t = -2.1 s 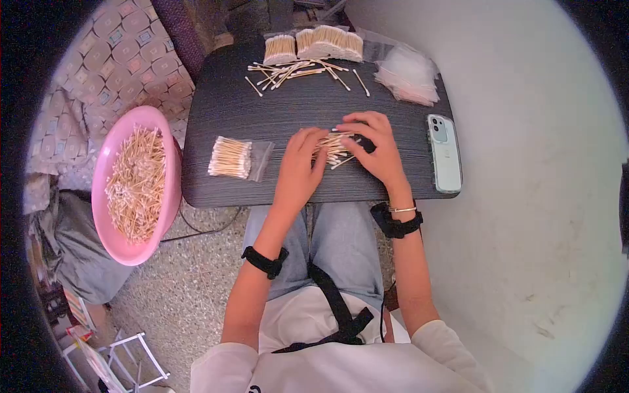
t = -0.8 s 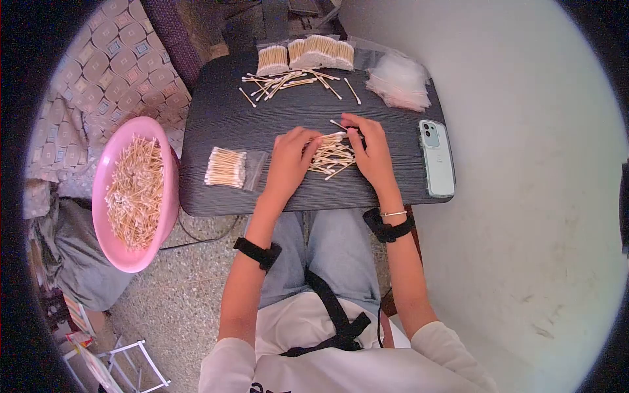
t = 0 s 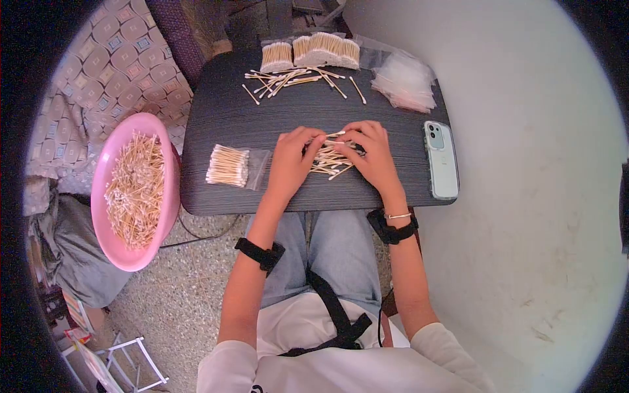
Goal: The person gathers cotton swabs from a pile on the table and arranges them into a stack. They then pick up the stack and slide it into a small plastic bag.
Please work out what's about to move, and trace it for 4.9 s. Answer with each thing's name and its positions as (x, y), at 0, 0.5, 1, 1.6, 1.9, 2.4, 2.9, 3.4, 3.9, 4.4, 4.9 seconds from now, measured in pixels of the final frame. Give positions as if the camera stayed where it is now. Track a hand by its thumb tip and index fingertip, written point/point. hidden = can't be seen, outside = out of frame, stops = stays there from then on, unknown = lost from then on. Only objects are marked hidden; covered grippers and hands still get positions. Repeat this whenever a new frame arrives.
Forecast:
small bunch of cotton swabs: (329, 137) (330, 139) (326, 135) (316, 122) (318, 123) (324, 129) (322, 124) (331, 126) stops
left hand: (324, 141)/(321, 136) (327, 146)/(324, 141) (323, 141)/(321, 137) (308, 126)/(305, 125) (310, 128)/(308, 128) (317, 134)/(314, 131) (313, 129)/(311, 128) (328, 130)/(323, 127) (317, 122)/(317, 116) (334, 153)/(323, 118) (335, 158)/(325, 122)
right hand: (336, 150)/(342, 142) (338, 146)/(344, 140) (337, 145)/(344, 135) (343, 142)/(344, 120) (336, 147)/(348, 115) (333, 147)/(350, 105) (345, 142)/(346, 120) (340, 134)/(340, 117) (340, 128)/(340, 121) (348, 126)/(348, 120) (348, 127)/(347, 120)

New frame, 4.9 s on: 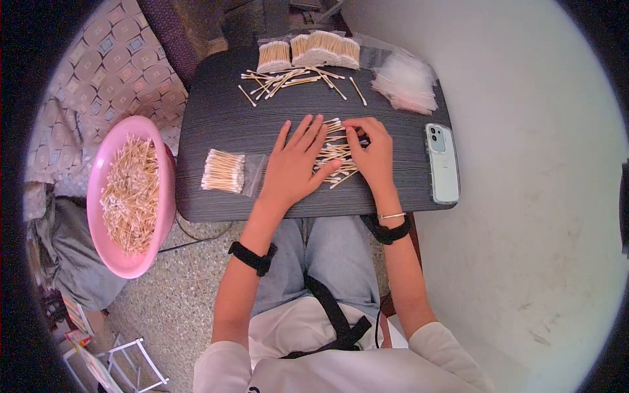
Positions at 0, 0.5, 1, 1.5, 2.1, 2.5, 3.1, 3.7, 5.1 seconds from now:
loose pile of cotton swabs: (333, 165) (333, 165) (333, 165) (333, 165) (330, 167) (331, 177) (332, 180) stops
left hand: (335, 162)/(324, 125) (333, 155)/(324, 123) (331, 159)/(327, 129) (329, 156)/(324, 121) (328, 193)/(323, 154) (329, 194)/(332, 161) (328, 194)/(329, 163) (326, 193)/(326, 163) (326, 194)/(328, 170)
right hand: (349, 130)/(347, 123) (350, 133)/(345, 121) (348, 131)/(343, 127) (361, 141)/(355, 131) (335, 189)/(336, 155) (344, 190)/(338, 163) (339, 167)/(339, 141) (355, 184)/(356, 157) (336, 173)/(331, 161)

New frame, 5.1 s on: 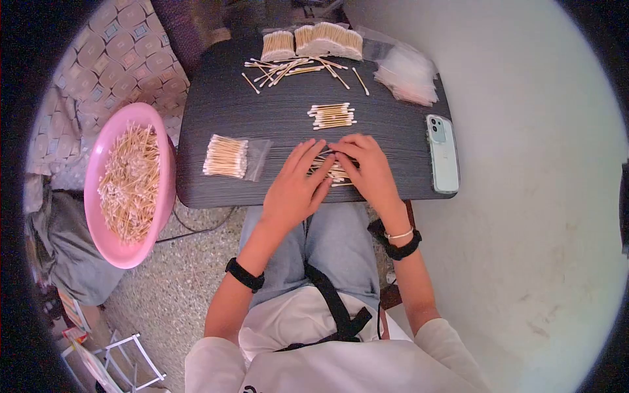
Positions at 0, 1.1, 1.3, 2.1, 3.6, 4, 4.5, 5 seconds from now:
left hand: (329, 180)/(331, 156) (325, 172)/(325, 150) (327, 171)/(326, 145) (326, 176)/(328, 146) (328, 170)/(315, 139) stops
right hand: (339, 159)/(335, 147) (353, 167)/(353, 150) (346, 181)/(346, 152) (363, 172)/(363, 153) (351, 143)/(352, 139) (336, 153)/(334, 146) (344, 147)/(342, 143) (338, 152)/(339, 145)

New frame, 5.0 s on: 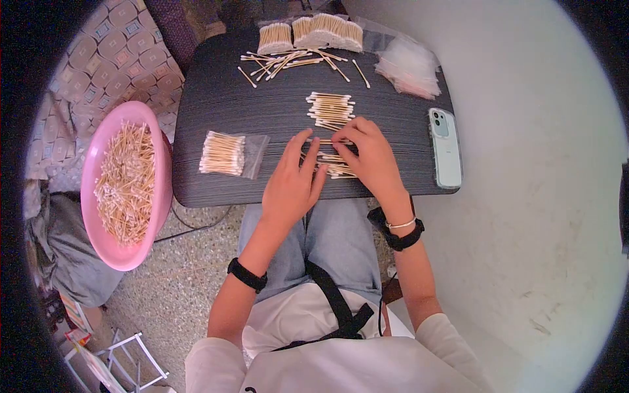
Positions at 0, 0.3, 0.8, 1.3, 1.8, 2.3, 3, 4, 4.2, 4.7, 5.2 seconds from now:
left hand: (325, 167)/(317, 138) (325, 168)/(321, 133) (326, 167)/(319, 133) (311, 162)/(308, 135) (312, 165)/(315, 144) (315, 163)/(315, 144) stops
right hand: (339, 147)/(340, 139) (348, 136)/(349, 123) (337, 131)/(337, 102) (358, 163)/(357, 144) (345, 163)/(345, 150) (341, 155)/(344, 150) (341, 150)/(344, 145) (352, 144)/(353, 139) (352, 146)/(354, 140) (346, 159)/(350, 154) (348, 151)/(348, 141)

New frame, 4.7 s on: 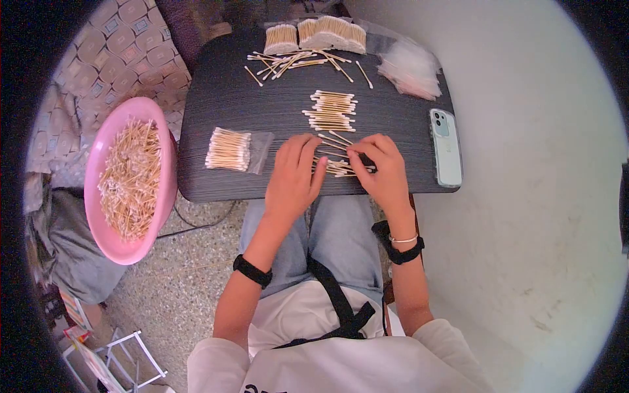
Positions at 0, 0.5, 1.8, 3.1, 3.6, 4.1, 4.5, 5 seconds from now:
left hand: (323, 160)/(318, 138) (323, 161)/(317, 140) (312, 175)/(316, 155) (320, 183)/(322, 150) (331, 178)/(330, 144) (328, 182)/(334, 150) (329, 174)/(334, 144) (327, 154)/(336, 142)
right hand: (350, 157)/(353, 151) (351, 148)/(351, 139) (356, 181)/(355, 166) (343, 173)/(337, 153) (343, 163)/(341, 151) (342, 155)/(342, 146) (347, 154)/(344, 142) (351, 156)/(351, 146)

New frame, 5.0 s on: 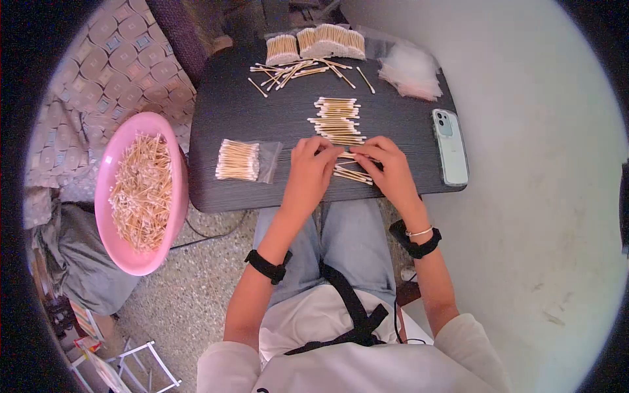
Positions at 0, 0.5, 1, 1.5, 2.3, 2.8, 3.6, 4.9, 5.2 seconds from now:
left hand: (333, 160)/(342, 148) (340, 160)/(339, 152) (340, 159)/(337, 153) (339, 158)/(338, 151) (336, 155)/(338, 146) (339, 164)/(343, 150) (341, 165)/(343, 152) (328, 157)/(324, 154) (329, 155)/(327, 150)
right hand: (357, 161)/(357, 151) (370, 163)/(371, 154) (395, 162)/(398, 158) (378, 162)/(379, 156) (358, 158)/(359, 151) (360, 157)/(361, 149) (361, 157)/(363, 150) (365, 160)/(369, 156) (367, 163)/(368, 156)

